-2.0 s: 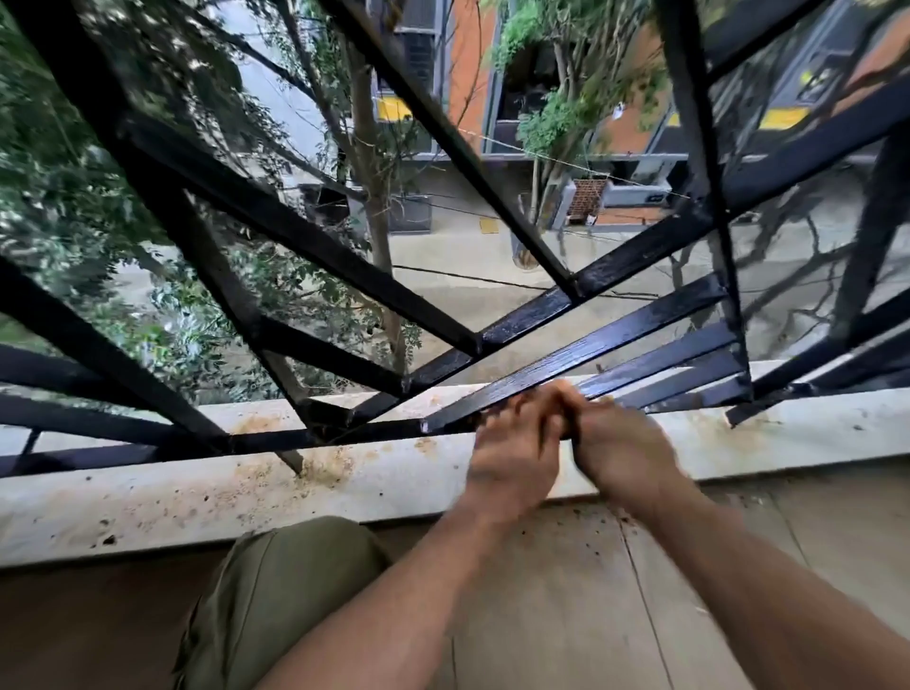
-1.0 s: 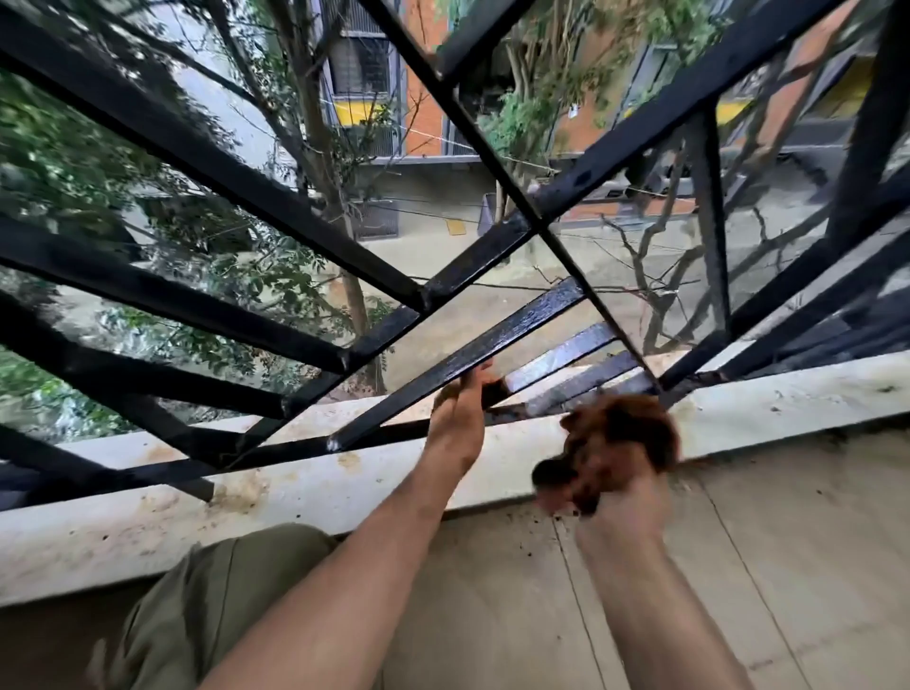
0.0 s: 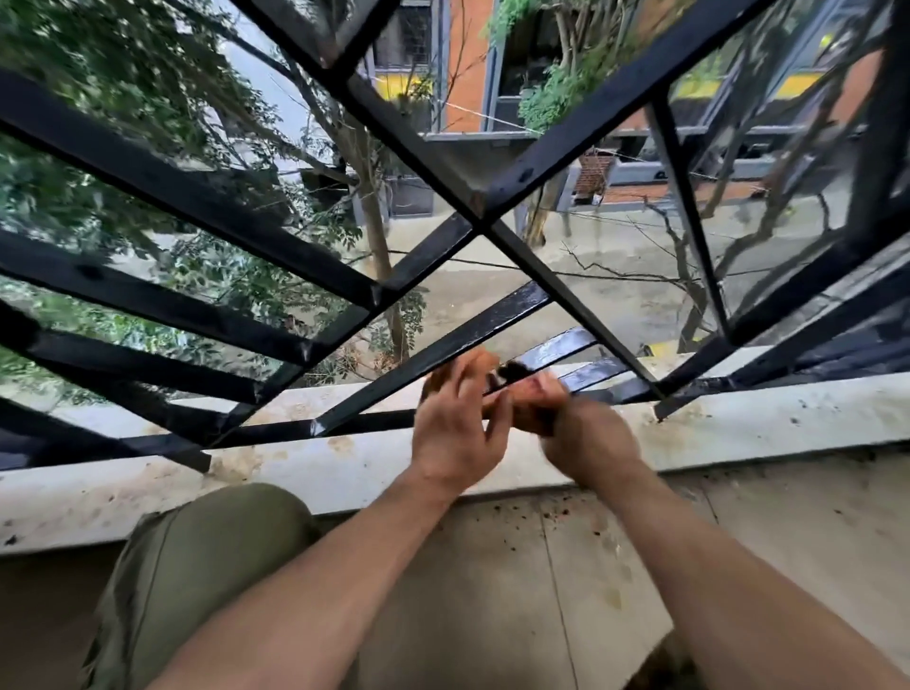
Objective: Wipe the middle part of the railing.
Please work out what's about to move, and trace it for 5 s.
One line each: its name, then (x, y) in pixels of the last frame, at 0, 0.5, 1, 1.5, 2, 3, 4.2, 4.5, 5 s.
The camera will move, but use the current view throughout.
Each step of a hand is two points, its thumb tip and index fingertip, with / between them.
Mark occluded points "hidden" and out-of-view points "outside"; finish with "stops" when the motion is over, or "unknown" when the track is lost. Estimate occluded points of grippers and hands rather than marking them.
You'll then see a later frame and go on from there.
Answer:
reddish-brown cleaning cloth: (515, 396) (632, 452) (603, 400) (676, 408) (704, 374) (738, 373) (679, 292) (608, 202) (568, 310)
left hand: (517, 397)/(506, 365) (573, 396)/(553, 374) (563, 386)/(566, 374) (621, 380)/(592, 364) (632, 348)/(609, 369) (648, 346)/(615, 378) (659, 222)/(689, 233) (597, 248)/(617, 277) (457, 300)/(475, 315)
right hand: (564, 424)/(563, 383) (647, 451)/(644, 449) (655, 428)/(643, 385) (689, 411)/(686, 378) (702, 386)/(732, 360) (755, 388)/(769, 335) (710, 296)/(682, 261) (639, 166)/(614, 145) (525, 336)/(534, 299)

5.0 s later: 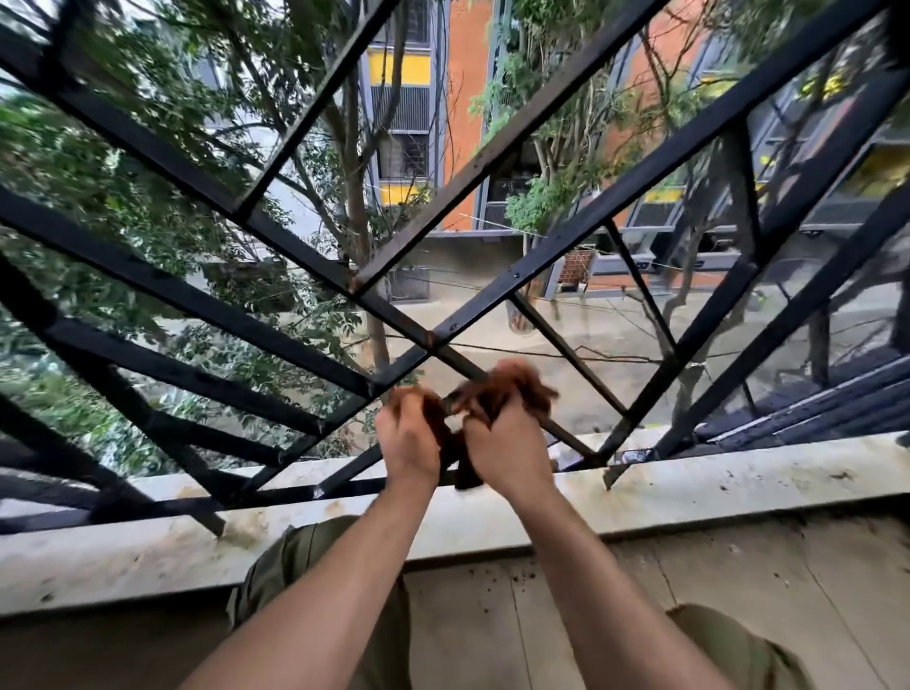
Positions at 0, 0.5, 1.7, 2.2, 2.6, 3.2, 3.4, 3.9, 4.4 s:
reddish-brown cleaning cloth: (491, 398) (545, 464) (716, 310) (722, 294) (796, 170) (821, 138) (826, 145) outside (810, 34)
left hand: (421, 391)/(431, 402) (487, 427)/(485, 404) (673, 339)/(679, 324) (666, 360)/(682, 327) (742, 307)/(729, 296) (767, 216)/(731, 233) (804, 145)/(751, 208) (790, 168)/(731, 237) (582, 144)/(596, 192)
right hand: (461, 415)/(470, 391) (538, 457)/(545, 425) (699, 319)/(706, 304) (709, 268)/(714, 267) (768, 182)/(767, 182) (817, 124)/(821, 130) (825, 127)/(833, 116) outside (760, 107)/(786, 64)

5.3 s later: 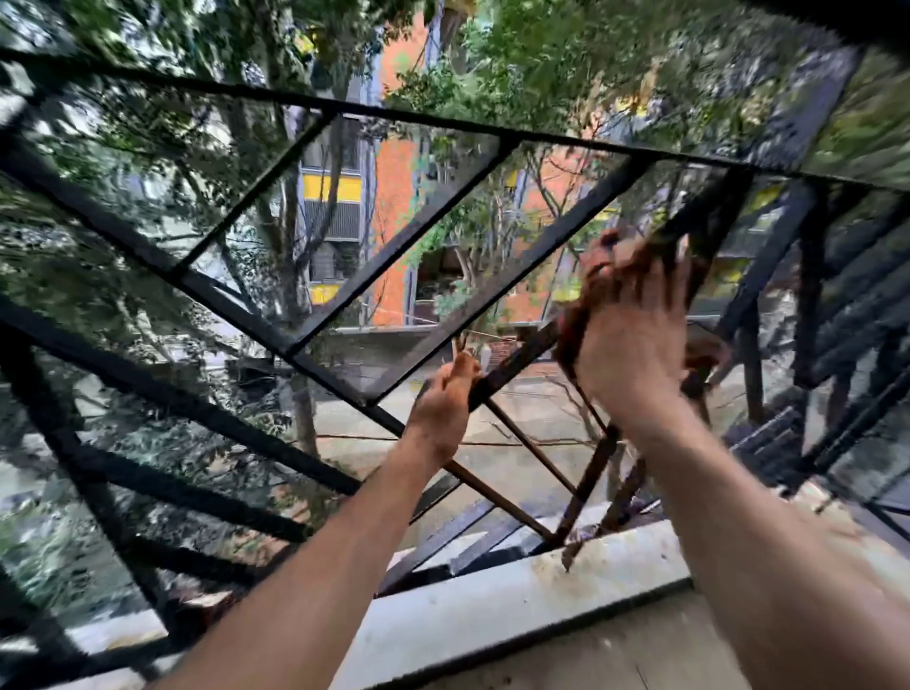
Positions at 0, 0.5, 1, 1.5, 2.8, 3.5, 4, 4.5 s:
reddish-brown cleaning cloth: (614, 285) (644, 376) (498, 407) (453, 286) (353, 400) (343, 455) (397, 233) (449, 269)
left hand: (465, 345)/(487, 370) (449, 362)/(463, 372) (445, 360)/(476, 383) (351, 375)/(365, 409) (211, 320)/(222, 337) (282, 312)/(311, 341) (287, 330)/(269, 293) (228, 284)/(252, 274)
right hand: (584, 320)/(610, 281) (579, 376)/(604, 351) (480, 421)/(483, 397) (446, 327)/(454, 299) (318, 396)/(323, 402) (332, 420)/(345, 384) (403, 232)/(448, 154) (349, 266)/(370, 269)

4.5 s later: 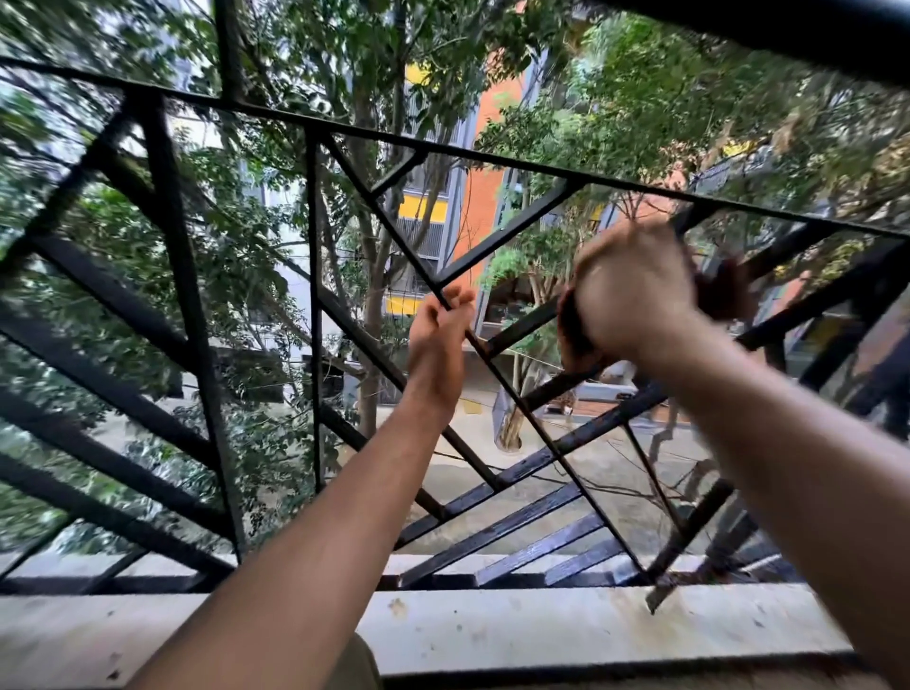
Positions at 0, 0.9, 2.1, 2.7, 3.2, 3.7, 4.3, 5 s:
reddish-brown cleaning cloth: (640, 306) (560, 245) (394, 224) (565, 160) (507, 203) (523, 215) outside (749, 32)
left hand: (467, 298)/(476, 292) (391, 227)/(446, 277) (366, 212)/(415, 202) (342, 158)/(404, 183) (413, 60)/(409, 79) (428, 76)/(409, 125) outside outside
right hand: (557, 294)/(565, 298) (526, 248)/(535, 227) (383, 221)/(390, 178) (560, 182)/(572, 159) (474, 219)/(495, 189) (507, 189)/(515, 186) outside (772, 29)/outside

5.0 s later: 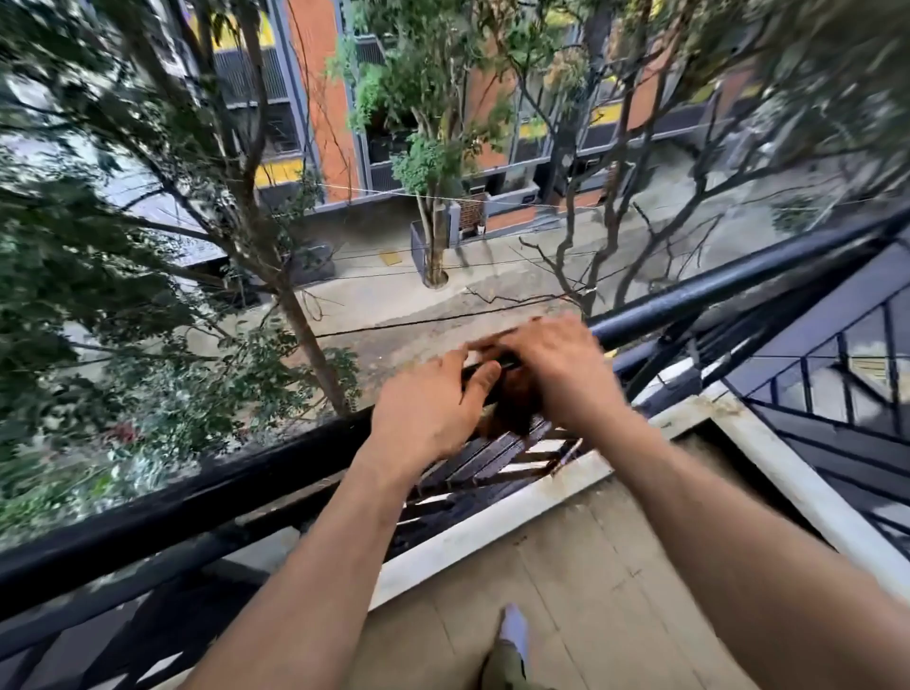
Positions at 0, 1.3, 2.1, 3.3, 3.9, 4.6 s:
reddish-brown cleaning cloth: (518, 387) hidden (676, 354) (774, 246) (854, 224) outside
left hand: (496, 365)/(465, 354) (596, 351)/(573, 365) (673, 335)/(655, 338) (762, 261)/(728, 251) (887, 228)/(818, 214) outside
right hand: (530, 377)/(517, 334) (574, 411)/(566, 398) (687, 361)/(676, 335) (773, 268)/(771, 237) (808, 246)/(800, 229) outside

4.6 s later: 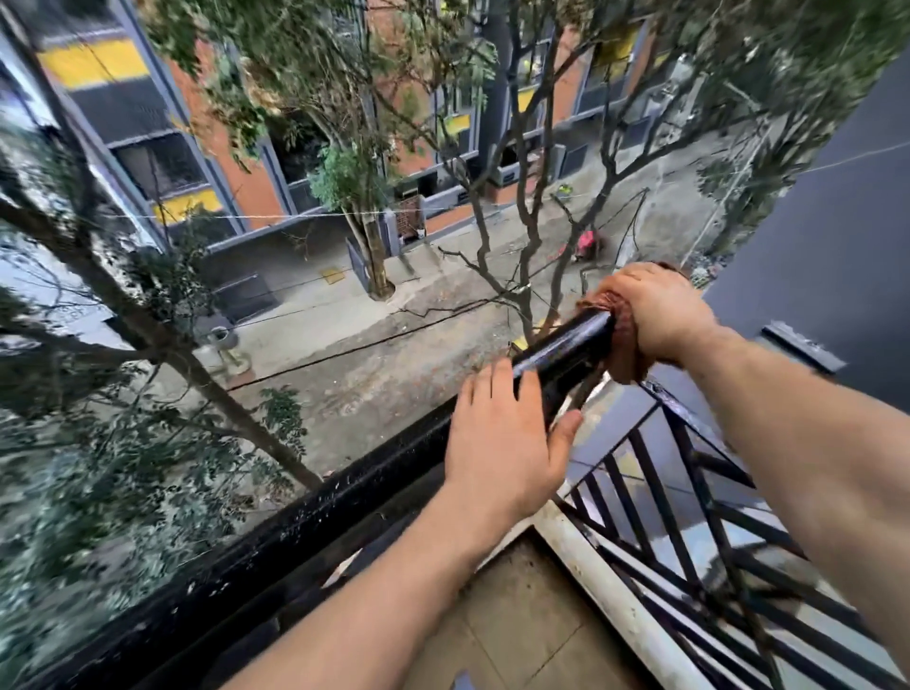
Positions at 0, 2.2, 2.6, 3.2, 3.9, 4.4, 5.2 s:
reddish-brown cleaning cloth: (623, 327) (378, 543) outside outside outside (306, 640) (384, 588)
left hand: (566, 413)/(524, 382) outside/(162, 669) outside outside (219, 660)/(252, 643) (251, 654)/(226, 662) (350, 671)/(355, 662)
right hand: (614, 333)/(609, 301) (316, 594)/(328, 533) outside outside outside/(203, 685) (319, 626)/(297, 629) (401, 592)/(392, 562)

